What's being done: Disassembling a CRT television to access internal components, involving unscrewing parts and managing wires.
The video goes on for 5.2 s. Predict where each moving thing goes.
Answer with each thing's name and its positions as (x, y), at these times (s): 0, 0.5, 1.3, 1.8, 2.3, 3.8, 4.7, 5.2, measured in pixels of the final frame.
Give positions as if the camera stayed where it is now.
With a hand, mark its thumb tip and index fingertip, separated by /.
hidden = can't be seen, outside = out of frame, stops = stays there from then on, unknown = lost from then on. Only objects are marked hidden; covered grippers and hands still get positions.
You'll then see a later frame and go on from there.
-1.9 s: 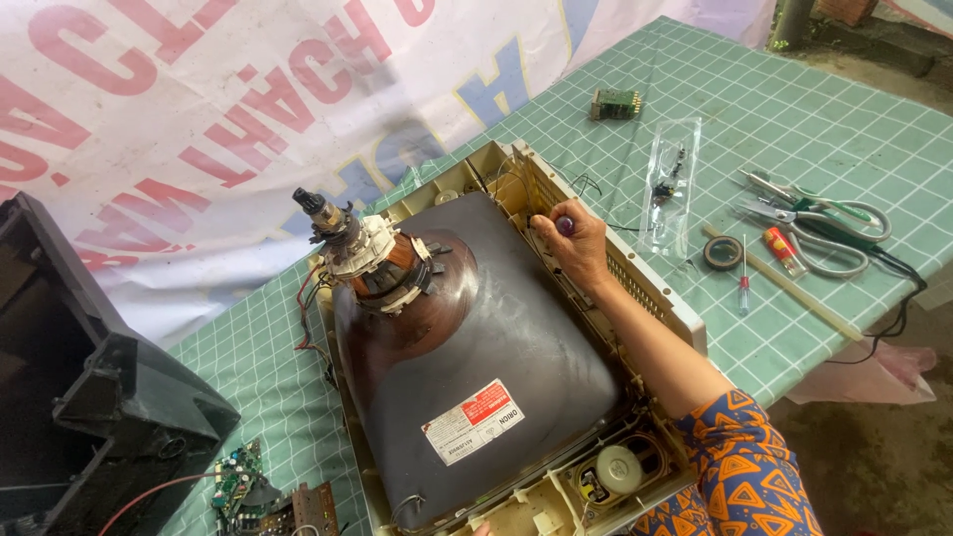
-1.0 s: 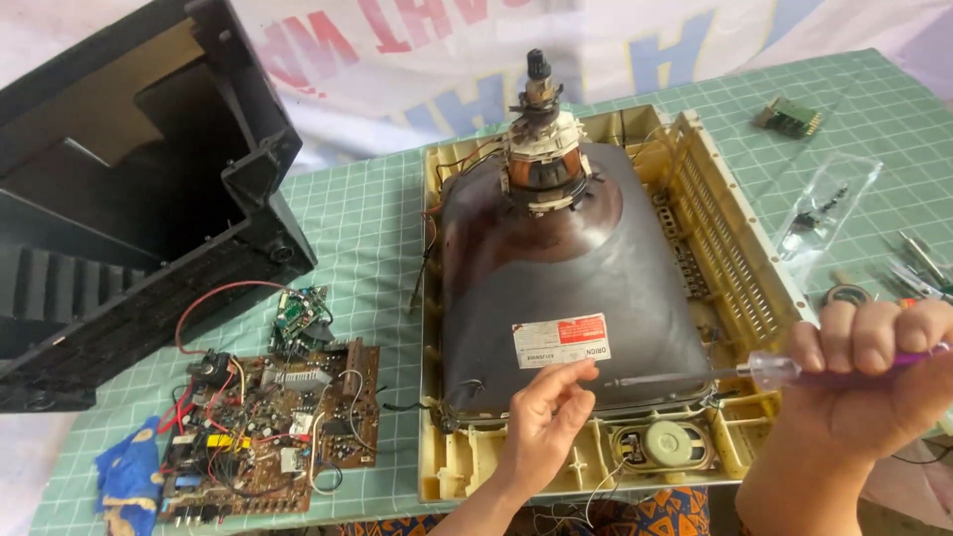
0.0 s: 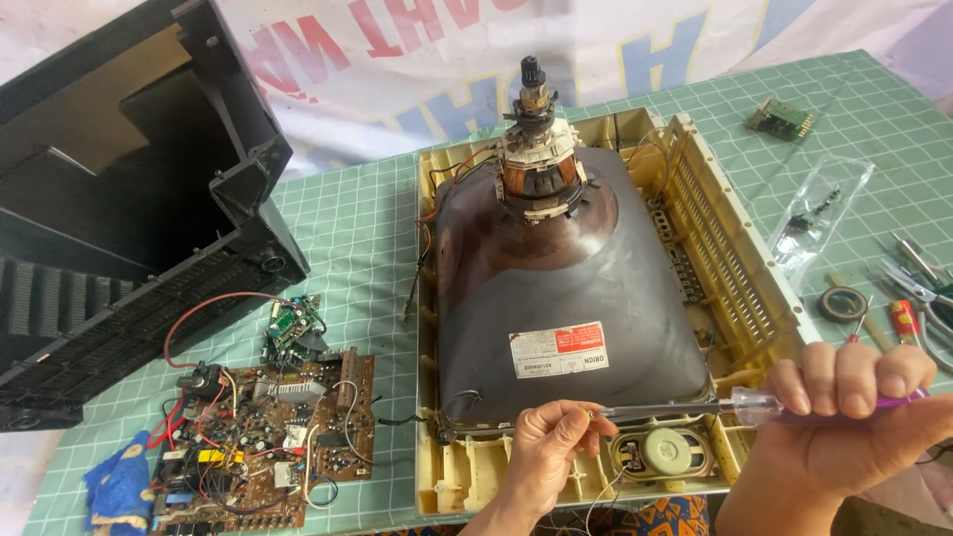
purple-handled screwdriver: (756, 406) (746, 408) (813, 401) (807, 396) (831, 306) (701, 220) stops
left hand: (584, 413)/(605, 413) (588, 413)/(605, 416) (592, 419)/(608, 420) (588, 411)/(612, 410) (570, 441)/(580, 427) (541, 458)/(542, 446) unknown
right hand: outside/(880, 393) (944, 414)/(871, 395) (886, 407)/(819, 388) (900, 399)/(829, 376) (902, 273)/(857, 290) (667, 216)/(698, 225) stops

